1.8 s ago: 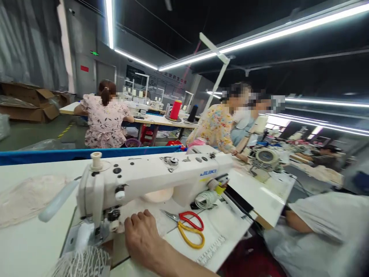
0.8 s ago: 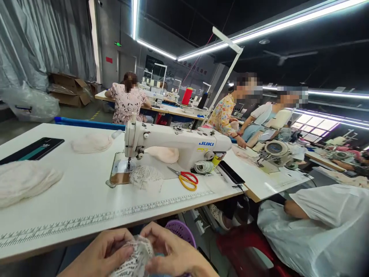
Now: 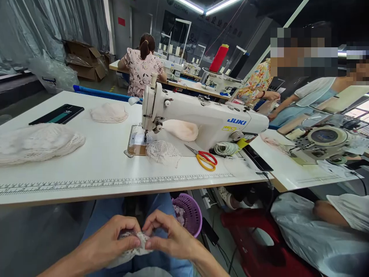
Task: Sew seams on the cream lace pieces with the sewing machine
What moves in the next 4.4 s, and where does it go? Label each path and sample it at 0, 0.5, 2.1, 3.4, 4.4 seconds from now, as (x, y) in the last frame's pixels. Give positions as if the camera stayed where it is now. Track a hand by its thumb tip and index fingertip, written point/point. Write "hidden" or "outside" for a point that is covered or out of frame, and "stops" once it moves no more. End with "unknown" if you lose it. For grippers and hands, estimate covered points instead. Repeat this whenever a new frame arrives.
cream lace piece: (131, 246) (143, 251) (130, 168) (146, 156) (144, 141)
cream lace piece: (163, 151) (163, 151) (176, 148) (180, 145) (180, 145)
left hand: (141, 240)/(136, 248) (145, 245)/(142, 258) (138, 168)/(137, 170) (140, 152)/(145, 157) (141, 146)/(145, 152)
right hand: (145, 246)/(144, 231) (152, 263)/(152, 243) (163, 163)/(166, 153) (152, 153)/(151, 158) (150, 147)/(149, 148)

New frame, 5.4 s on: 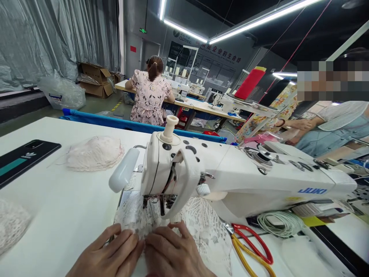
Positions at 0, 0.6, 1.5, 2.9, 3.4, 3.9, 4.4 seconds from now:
cream lace piece: (138, 219) (137, 201) (137, 199) outside (93, 271) (102, 262) (106, 256)
left hand: (129, 250)/(144, 245) (136, 223)/(146, 214) (132, 223)/(142, 216) outside/(119, 269) (111, 225)/(120, 217) (116, 221)/(127, 218) (121, 216)/(132, 215)
right hand: outside/(149, 251) (135, 261)/(150, 205) (136, 265)/(150, 222) outside/(135, 275) (139, 268)/(136, 265) (138, 253)/(139, 257) (139, 246)/(139, 250)

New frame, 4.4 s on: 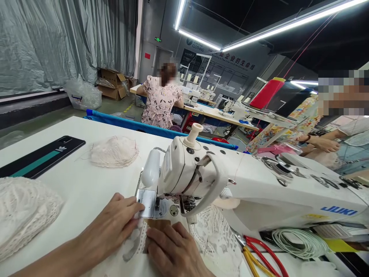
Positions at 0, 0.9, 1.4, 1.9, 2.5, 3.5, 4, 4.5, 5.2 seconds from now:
cream lace piece: (124, 248) (130, 233) (127, 225) (130, 224) (135, 229) (138, 221) (139, 212) (130, 202) (130, 199)
left hand: (136, 212)/(145, 213) (142, 192)/(145, 197) (135, 222)/(151, 218) (133, 213)/(154, 206) (133, 213)/(152, 200) (142, 212)/(151, 200) (143, 197)/(155, 192) (146, 215)/(154, 213) (147, 214)/(156, 213)
right hand: (154, 242)/(153, 247) (160, 233)/(155, 241) unknown

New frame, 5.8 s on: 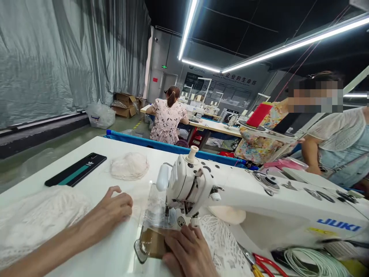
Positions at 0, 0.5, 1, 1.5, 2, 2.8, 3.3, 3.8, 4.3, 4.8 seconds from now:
cream lace piece: (141, 206) outside hidden hidden hidden hidden hidden hidden hidden hidden
left hand: (129, 210)/(132, 219) outside unknown
right hand: (168, 256)/(167, 243) outside unknown

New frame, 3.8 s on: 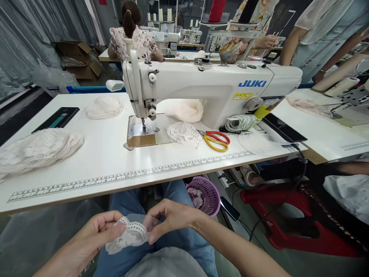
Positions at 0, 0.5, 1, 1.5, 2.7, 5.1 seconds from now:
cream lace piece: (128, 234) (124, 227) (127, 232) (123, 232) (128, 225) (134, 126)
cream lace piece: (184, 133) (184, 133) (184, 133) (184, 133) (184, 133) (173, 137)
left hand: (131, 220)/(129, 233) (125, 212)/(125, 230) (125, 224)/(126, 236) (127, 220)/(128, 234) (132, 214)/(130, 228) (139, 134)/(149, 140)
right hand: (153, 248)/(144, 236) (133, 242)/(138, 226) (139, 233)/(140, 230) (134, 233)/(141, 227) (124, 224)/(138, 217) (164, 132)/(166, 134)

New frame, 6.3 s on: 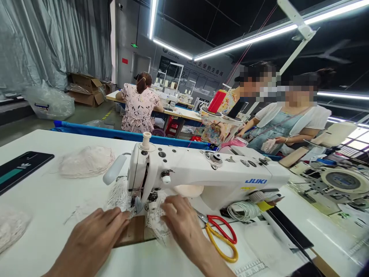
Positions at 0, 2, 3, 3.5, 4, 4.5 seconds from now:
cream lace piece: (110, 206) (98, 201) (98, 198) (97, 200) stops
cream lace piece: (159, 217) (164, 198) (166, 199) (167, 199) (171, 204) (169, 202)
left hand: (121, 219)/(131, 219) (122, 213)/(132, 218) (125, 209)/(133, 218) stops
right hand: (163, 214)/(159, 210) (137, 219)/(132, 218) (148, 212)/(140, 214) (141, 214)/(138, 214) (138, 222)/(138, 221) (139, 221)/(137, 219)

